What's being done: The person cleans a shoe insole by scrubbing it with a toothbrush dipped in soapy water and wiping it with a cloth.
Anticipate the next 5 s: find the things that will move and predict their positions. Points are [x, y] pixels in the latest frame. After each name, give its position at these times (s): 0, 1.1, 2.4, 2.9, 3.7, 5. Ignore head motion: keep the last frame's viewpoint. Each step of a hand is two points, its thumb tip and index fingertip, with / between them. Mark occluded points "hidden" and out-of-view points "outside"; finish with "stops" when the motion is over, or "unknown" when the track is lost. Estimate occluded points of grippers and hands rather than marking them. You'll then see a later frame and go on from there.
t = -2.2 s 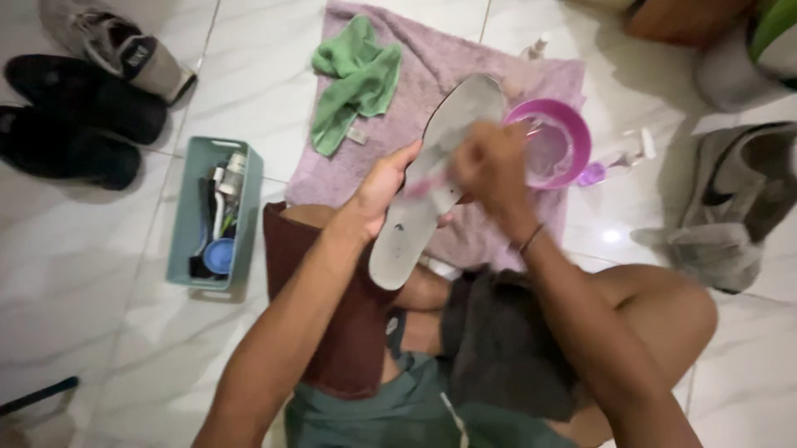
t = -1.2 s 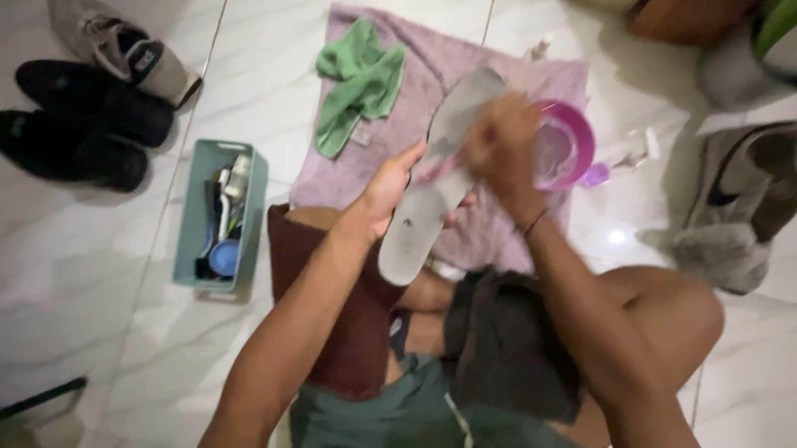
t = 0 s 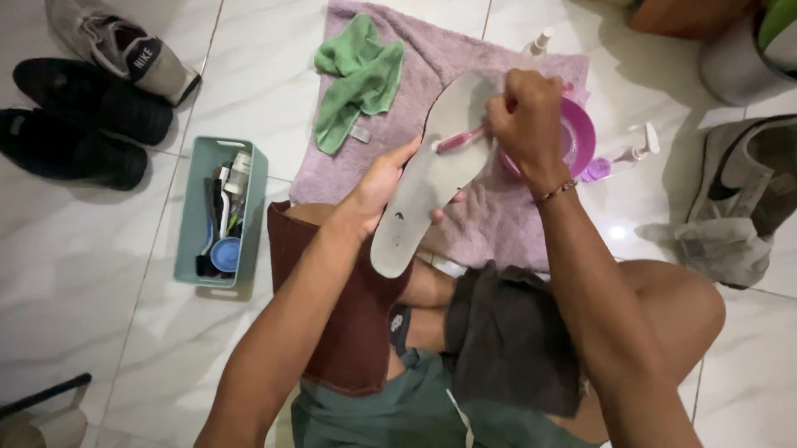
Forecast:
gray shoe insole: [436, 172] [434, 163] [433, 168] [438, 161] [415, 137] [458, 162]
pink toothbrush: [479, 132] [447, 179] [434, 194] [458, 161] [543, 166] [495, 164]
left hand: [417, 137]/[459, 153] [417, 135]/[456, 152] [424, 134]/[462, 159] [423, 130]/[466, 153] [392, 126]/[439, 132] [442, 120]/[482, 162]
right hand: [497, 97]/[511, 105] [462, 149]/[475, 149] [451, 158]/[452, 146] [477, 129]/[488, 132] [547, 164]/[552, 164] [540, 148]/[539, 168]

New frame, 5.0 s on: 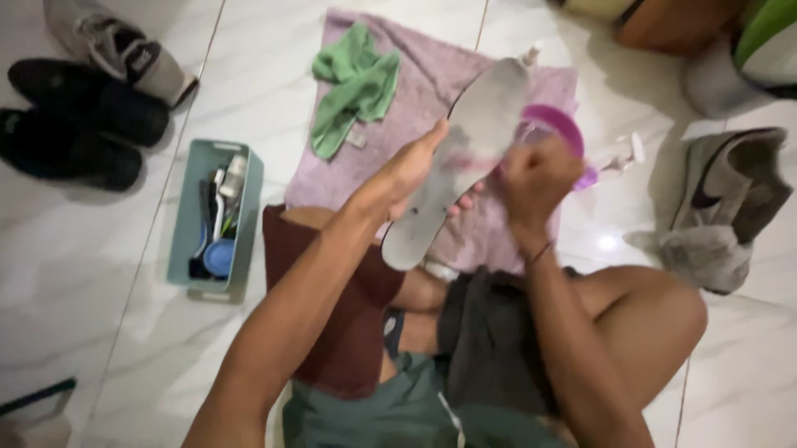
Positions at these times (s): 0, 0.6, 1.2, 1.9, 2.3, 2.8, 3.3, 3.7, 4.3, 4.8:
gray shoe insole: [456, 162] [452, 153] [449, 163] [445, 160] [447, 159] [444, 168] [425, 190] [439, 147] [445, 159] [440, 164]
pink toothbrush: [491, 164] [479, 168] [488, 153] [493, 144] [457, 186] [452, 195] [480, 159] [465, 169] [451, 191] [439, 199]
left hand: [442, 120]/[479, 162] [433, 115]/[472, 147] [434, 122]/[474, 157] [432, 120]/[470, 167] [432, 118]/[471, 165] [422, 118]/[460, 145] [415, 116]/[459, 143] [406, 114]/[453, 120] [434, 117]/[474, 150] [430, 121]/[468, 151]
right hand: [534, 149]/[533, 169] [501, 154]/[509, 169] [534, 130]/[539, 151] [514, 142]/[520, 162] [497, 147]/[503, 161] [490, 161]/[500, 177] [514, 142]/[521, 163] [502, 144]/[511, 166] [465, 156]/[479, 166] [469, 149]/[483, 153]

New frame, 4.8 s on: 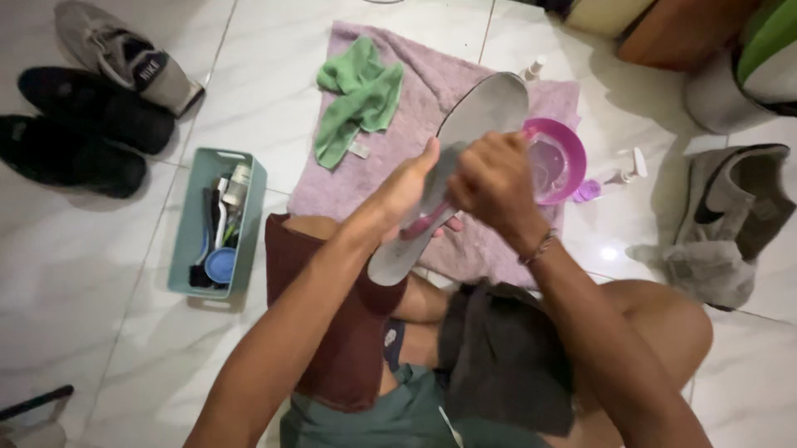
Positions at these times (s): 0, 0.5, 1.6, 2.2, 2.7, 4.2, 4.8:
gray shoe insole: [442, 177] [444, 169] [440, 168] [437, 164] [436, 168] [417, 153] [439, 173]
pink toothbrush: [441, 212] [446, 204] [479, 158] [487, 156] [489, 151] [536, 195] [471, 182]
left hand: [433, 134]/[471, 163] [428, 128]/[470, 168] [420, 131]/[467, 163] [417, 121]/[463, 150] [415, 126]/[460, 158] [384, 96]/[448, 132] [428, 117]/[458, 181]
right hand: [472, 161]/[486, 166] [487, 155]/[496, 150] [490, 165]/[503, 179] [535, 128]/[538, 155] [528, 140]/[531, 165] [545, 215]/[549, 214] [509, 151]/[510, 168]

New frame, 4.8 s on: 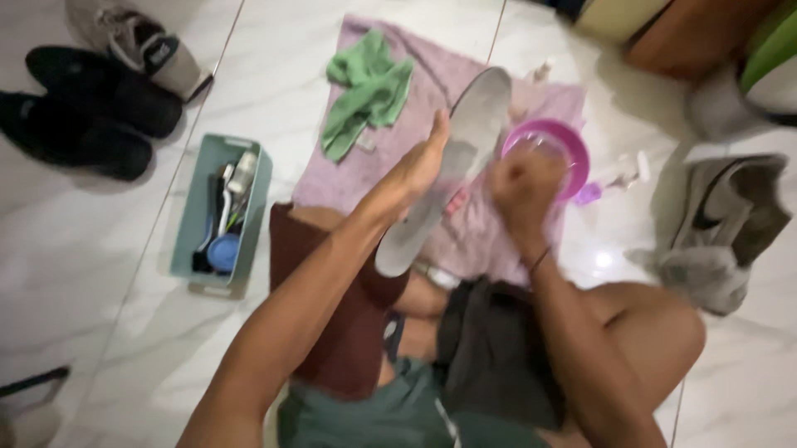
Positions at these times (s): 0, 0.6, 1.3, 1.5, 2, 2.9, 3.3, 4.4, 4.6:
pink toothbrush: [476, 182] [477, 179] [457, 191] [468, 180] [468, 184] [498, 165] [448, 205] [456, 197] [465, 192]
left hand: [440, 115]/[464, 180] [436, 106]/[448, 179] [427, 106]/[462, 162] [436, 109]/[456, 177] [428, 107]/[455, 171] [424, 116]/[456, 167] [422, 108]/[467, 150] [424, 110]/[464, 164] [422, 113]/[457, 166]
right hand: [515, 154]/[515, 170] [503, 147]/[508, 162] [503, 155]/[507, 171] [498, 158]/[505, 180] [504, 160]/[509, 178] [511, 162]/[520, 184] [499, 170]/[503, 194] [514, 155]/[516, 173] [510, 166]/[513, 186]

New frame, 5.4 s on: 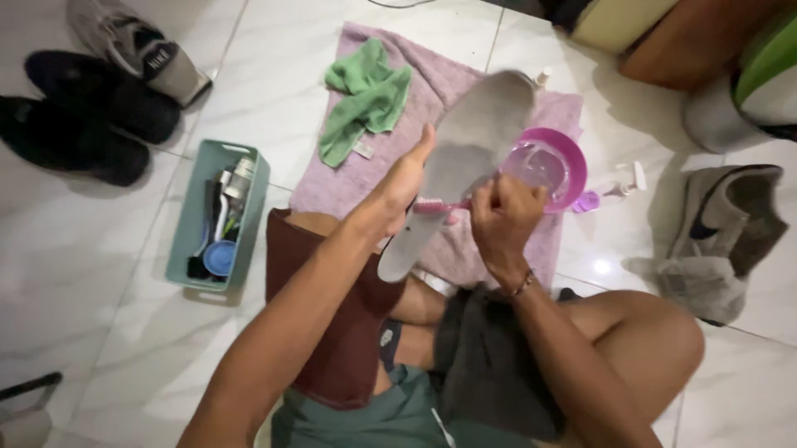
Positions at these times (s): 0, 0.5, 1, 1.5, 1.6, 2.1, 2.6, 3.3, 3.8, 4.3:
gray shoe insole: [451, 174] [444, 175] [442, 179] [437, 177] [440, 171] [448, 166] [438, 150] [428, 152] stops
pink toothbrush: [461, 205] [458, 193] [457, 191] [478, 172] [476, 183] [463, 201] [458, 175] [442, 190] [441, 184] [434, 185]
left hand: [429, 123]/[474, 154] [426, 129]/[469, 157] [423, 134]/[471, 162] [418, 124]/[462, 149] [418, 126]/[460, 150] [420, 118]/[468, 141] [388, 129]/[433, 117] [385, 117]/[435, 116] [389, 112]/[439, 109] [382, 110]/[442, 101]
right hand: [508, 171]/[510, 190] [504, 163]/[507, 184] [502, 165]/[505, 189] [505, 169]/[508, 187] [505, 163]/[508, 177] [501, 175]/[500, 181] [495, 160]/[495, 176] [484, 171]/[484, 183] [485, 169]/[486, 184] [474, 171]/[475, 186]

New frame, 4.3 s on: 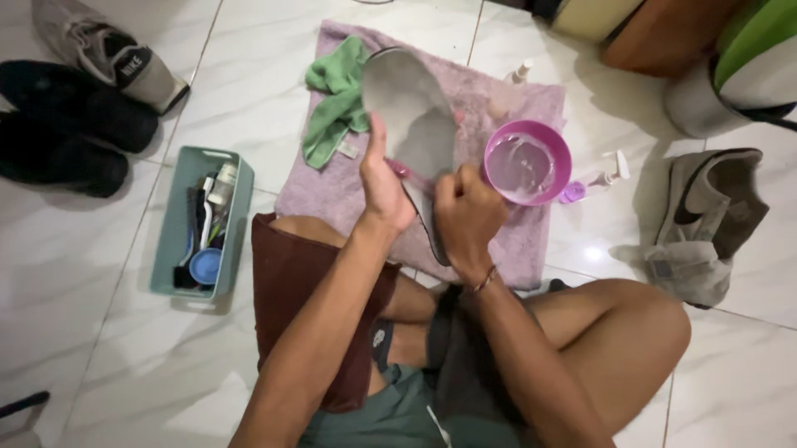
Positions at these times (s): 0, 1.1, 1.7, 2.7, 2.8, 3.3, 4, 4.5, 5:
gray shoe insole: [420, 152] [404, 138] [409, 133] [420, 148] [416, 148] [415, 145] [397, 128] [416, 138] [422, 151]
pink toothbrush: [426, 185] [443, 179] [445, 166] [453, 155] [429, 178] [424, 179] [433, 186] [436, 181] [437, 173]
left hand: [371, 113]/[431, 102] [352, 120]/[405, 91] [352, 113]/[416, 86] [368, 106]/[428, 88] [364, 105]/[427, 86] [367, 103]/[420, 94] [339, 103]/[414, 83] [377, 108]/[439, 100] [375, 110]/[437, 98]

